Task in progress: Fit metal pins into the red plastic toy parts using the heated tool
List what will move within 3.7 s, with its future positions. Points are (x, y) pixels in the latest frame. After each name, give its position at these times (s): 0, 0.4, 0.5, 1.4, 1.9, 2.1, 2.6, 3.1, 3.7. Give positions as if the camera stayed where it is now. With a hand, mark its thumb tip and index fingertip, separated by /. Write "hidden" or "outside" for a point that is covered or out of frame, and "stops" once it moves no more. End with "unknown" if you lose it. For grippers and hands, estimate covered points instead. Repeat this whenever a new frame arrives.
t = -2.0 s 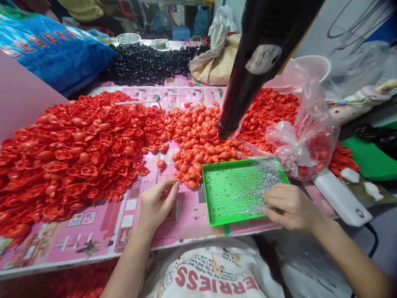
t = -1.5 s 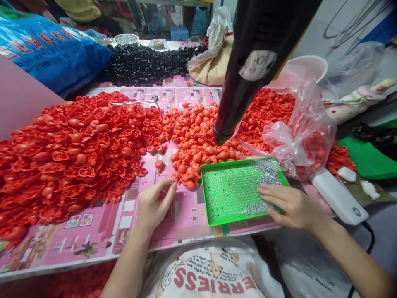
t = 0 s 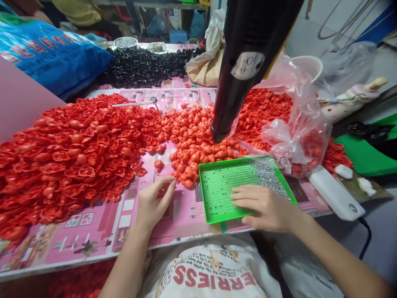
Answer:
black electric screwdriver: (247, 56) (247, 56) (247, 56) (247, 56) (247, 56) (247, 56) (260, 74) (248, 150) (243, 157)
small red plastic toy part: hidden hidden hidden hidden hidden (191, 184) (186, 197) (194, 199) (198, 199)
left hand: (174, 185)/(175, 182) (173, 185)/(174, 181) (173, 185)/(175, 182) (173, 185)/(175, 182) (182, 188)/(182, 182) (194, 190)/(187, 184) (190, 198)/(189, 199) (200, 197)/(201, 201) (204, 196)/(204, 200)
right hand: (240, 224)/(232, 209) (252, 217)/(246, 215) (264, 206)/(262, 211) (268, 203)/(260, 204) (264, 212)/(254, 208) (265, 202)/(255, 200) (221, 112)/(237, 75) (206, 162)/(211, 155) (206, 167)/(208, 172)

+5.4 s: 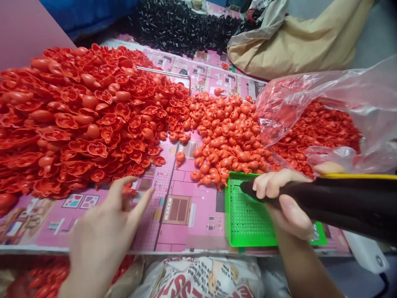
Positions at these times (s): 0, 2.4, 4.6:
left hand: (152, 194)/(138, 185) (175, 180)/(159, 166) (225, 209)/(227, 211)
right hand: (279, 196)/(273, 198) (291, 201)/(291, 196) unknown

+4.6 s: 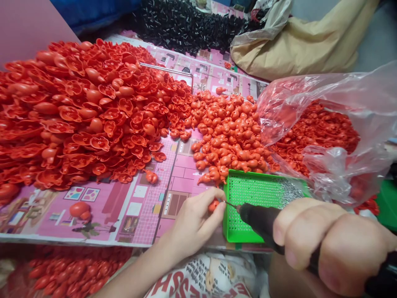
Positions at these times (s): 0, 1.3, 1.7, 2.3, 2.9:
black electric screwdriver: hidden hidden hidden (341, 234) (342, 186)
small red plastic toy part: (214, 205) (214, 202) (221, 208) (178, 195) (162, 201)
left hand: (224, 205)/(225, 207) (225, 201)/(226, 206) (226, 213)/(229, 213) (188, 198)/(183, 197) (211, 183)/(203, 177)

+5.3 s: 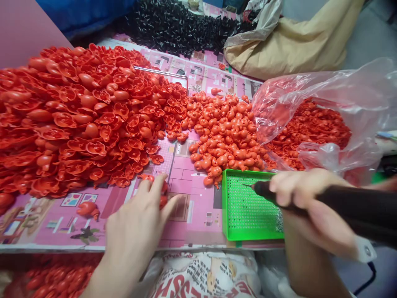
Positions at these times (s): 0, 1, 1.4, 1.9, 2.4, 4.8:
black electric screwdriver: (338, 209) (325, 189) (332, 195) (337, 202) (344, 212) (321, 210)
small red plastic toy part: hidden (215, 190) (221, 200) (222, 200) (180, 186) (171, 191)
left hand: (176, 193)/(167, 180) (221, 186)/(223, 192) (232, 200)/(229, 201) (229, 204)/(230, 203) (185, 189)/(182, 183) (227, 205)/(231, 203)
right hand: (296, 194)/(295, 202) (258, 184)/(260, 191) (268, 188)/(268, 196) unknown

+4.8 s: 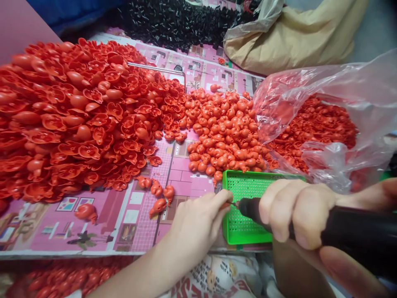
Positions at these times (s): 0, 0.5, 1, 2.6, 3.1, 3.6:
black electric screwdriver: (335, 229) (330, 198) (329, 185) hidden hidden (344, 214)
small red plastic toy part: (225, 201) (182, 190) (181, 178) stops
left hand: (228, 208)/(232, 206) (182, 197)/(178, 188) (218, 178)/(217, 176) (228, 209)/(229, 209) (226, 214)/(229, 216) (186, 183)/(187, 182)

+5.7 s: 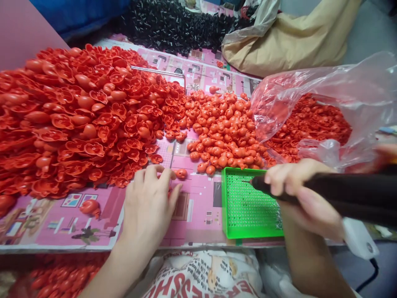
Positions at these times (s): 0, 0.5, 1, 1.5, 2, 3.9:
black electric screwdriver: (335, 195) (327, 173) (349, 224) (336, 239) (344, 194) (346, 238)
small red plastic toy part: hidden (206, 172) (220, 192) (222, 198) hidden (171, 188)
left hand: (180, 181)/(175, 179) (208, 175)/(205, 172) (227, 194)/(224, 191) (227, 202)/(228, 201) (191, 189)/(185, 185) (222, 200)/(219, 203)
right hand: (299, 191)/(295, 199) (251, 173)/(252, 178) (309, 220)/(318, 221) (271, 234)/(322, 216) (296, 189)/(293, 195) (323, 243)/(353, 237)

